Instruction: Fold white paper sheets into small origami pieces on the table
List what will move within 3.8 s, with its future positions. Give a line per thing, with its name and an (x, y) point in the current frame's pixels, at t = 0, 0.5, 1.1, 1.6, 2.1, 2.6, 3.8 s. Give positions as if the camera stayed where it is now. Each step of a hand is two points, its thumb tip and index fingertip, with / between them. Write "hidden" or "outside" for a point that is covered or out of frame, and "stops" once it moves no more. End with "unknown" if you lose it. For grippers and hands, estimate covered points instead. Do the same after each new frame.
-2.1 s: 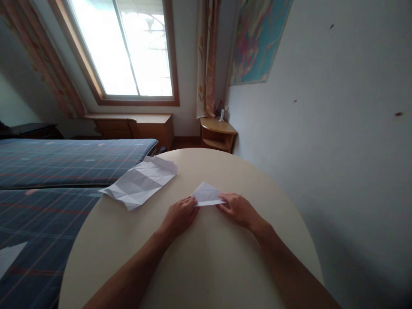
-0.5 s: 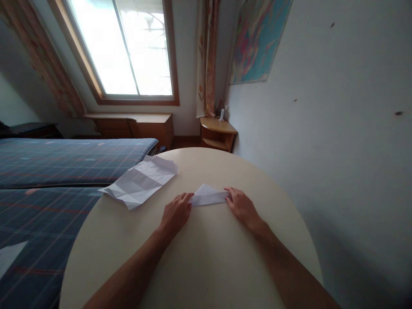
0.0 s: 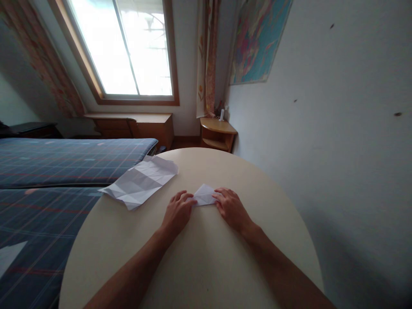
small folded white origami paper: (205, 196) (206, 194) (207, 195) (206, 194) (206, 195) (204, 202) (202, 205)
left hand: (189, 205)/(198, 203) (199, 209)/(208, 200) (204, 214)/(206, 202) (201, 214)/(206, 201) (201, 212)/(203, 199) (199, 210)/(198, 199) (203, 219)/(202, 208)
right hand: (217, 201)/(211, 196) (204, 218)/(200, 200) (213, 209)/(214, 194) (206, 214)/(205, 197) (214, 207)/(213, 194) (214, 209)/(209, 205) (213, 213)/(207, 206)

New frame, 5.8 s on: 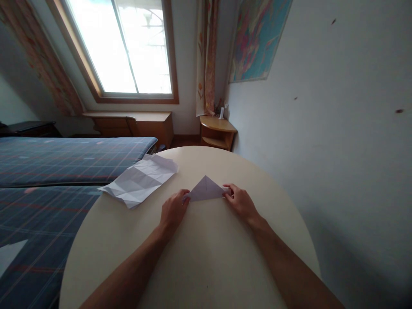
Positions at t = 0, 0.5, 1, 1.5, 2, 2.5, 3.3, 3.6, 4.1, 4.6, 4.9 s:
left hand: (188, 198)/(189, 193) (187, 199)/(191, 194) (189, 199)/(192, 197) (188, 201)/(193, 199) (191, 201)/(192, 202) (189, 199)/(192, 197) (188, 198)/(191, 195) (185, 198)/(190, 191) (188, 197)/(192, 191) stops
right hand: (225, 194)/(222, 186) (224, 194)/(220, 190) (225, 194)/(221, 191) (221, 197)/(221, 191) (221, 195)/(220, 192) (220, 196)/(220, 195) (223, 193)/(220, 191) (224, 190)/(221, 189) (223, 193)/(225, 196) stops

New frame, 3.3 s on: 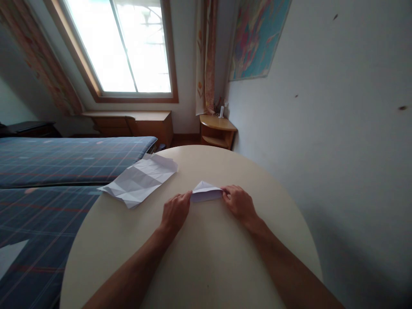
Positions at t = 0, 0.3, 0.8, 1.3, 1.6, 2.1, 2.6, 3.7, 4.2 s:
left hand: (188, 198)/(192, 194) (185, 197)/(190, 191) (188, 197)/(193, 190) (190, 198)/(195, 192) (191, 196)/(195, 192) (192, 196)/(196, 193) (192, 196)/(195, 193) (197, 203)/(200, 196) (193, 200)/(197, 198)
right hand: (224, 192)/(220, 190) (224, 189)/(222, 188) (223, 192)/(225, 195) (220, 190)/(227, 195) (221, 193)/(224, 195) (220, 195)/(220, 195) (220, 194)/(219, 191) (209, 204)/(208, 203) (208, 209)/(206, 206)

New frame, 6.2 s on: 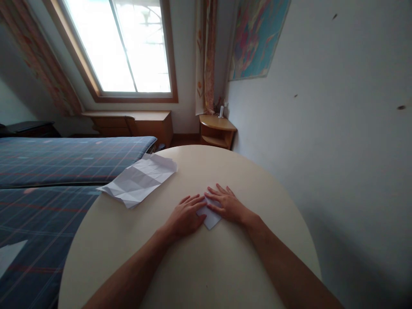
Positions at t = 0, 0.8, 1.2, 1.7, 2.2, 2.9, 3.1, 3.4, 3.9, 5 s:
small folded white origami paper: (209, 211) (209, 207) (203, 200) (204, 199) (206, 200) (202, 197) stops
left hand: (203, 216)/(210, 204) (203, 214)/(207, 200) (199, 208)/(201, 196) (199, 205)/(207, 199) (199, 208)/(207, 200) (196, 210)/(201, 197) (195, 212)/(200, 197) (196, 212)/(201, 197) (197, 214)/(203, 200) (197, 212)/(204, 204)
right hand: (208, 205)/(204, 194) (213, 198)/(212, 187) (202, 208)/(204, 194) (202, 207)/(204, 192) (215, 197)/(216, 183) (199, 221)/(200, 198) (200, 231)/(198, 205) (204, 221)/(200, 199) (206, 222)/(199, 209) (207, 221)/(205, 220)

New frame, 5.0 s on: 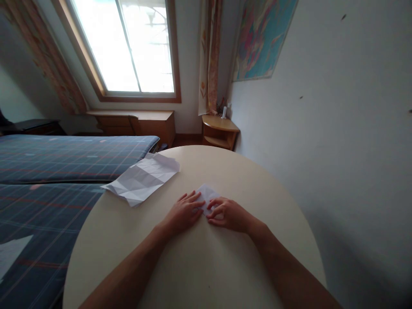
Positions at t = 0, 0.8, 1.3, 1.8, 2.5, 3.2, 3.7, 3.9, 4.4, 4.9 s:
small folded white origami paper: (205, 198) (206, 198) (206, 198) (208, 204) (207, 207) (202, 203) (204, 199) (207, 199) stops
left hand: (199, 212)/(206, 205) (198, 215)/(206, 203) (200, 210)/(206, 207) (198, 202)/(203, 202) (195, 202)/(203, 199) (183, 196)/(190, 189) (198, 204)/(201, 192) (202, 207)/(204, 194) (202, 208)/(206, 196) (199, 207)/(204, 195)
right hand: (210, 222)/(208, 221) (209, 219)/(203, 211) (208, 208)/(205, 209) (216, 200)/(212, 200) (218, 200)/(208, 197) (199, 215)/(201, 193) (198, 212)/(202, 189) (207, 209)/(212, 188) (221, 196)/(216, 190) (219, 199)/(210, 193)

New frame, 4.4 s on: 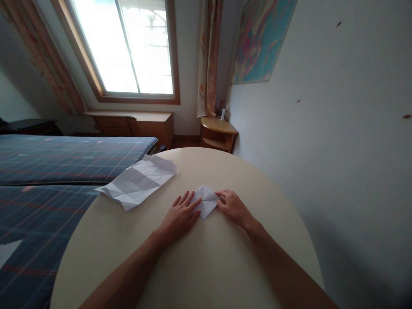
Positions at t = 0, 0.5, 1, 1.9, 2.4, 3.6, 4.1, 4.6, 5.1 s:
small folded white origami paper: (205, 201) (204, 202) (202, 196) (205, 200) (206, 203) (201, 203) (205, 208) (207, 206) (207, 211)
left hand: (199, 212)/(203, 199) (196, 211)/(201, 199) (190, 201)/(194, 199) (192, 197)/(192, 199) (194, 199)/(196, 199) (192, 204)/(188, 184) (198, 208)/(204, 196) (201, 219)/(211, 207) (197, 220)/(209, 210)
right hand: (218, 200)/(213, 194) (216, 202)/(207, 196) (213, 193)/(210, 194) (213, 194)/(214, 198) (213, 196)/(213, 197) (207, 208)/(201, 206) (212, 208)/(212, 201) (212, 204)/(211, 201) (212, 204)/(208, 202)

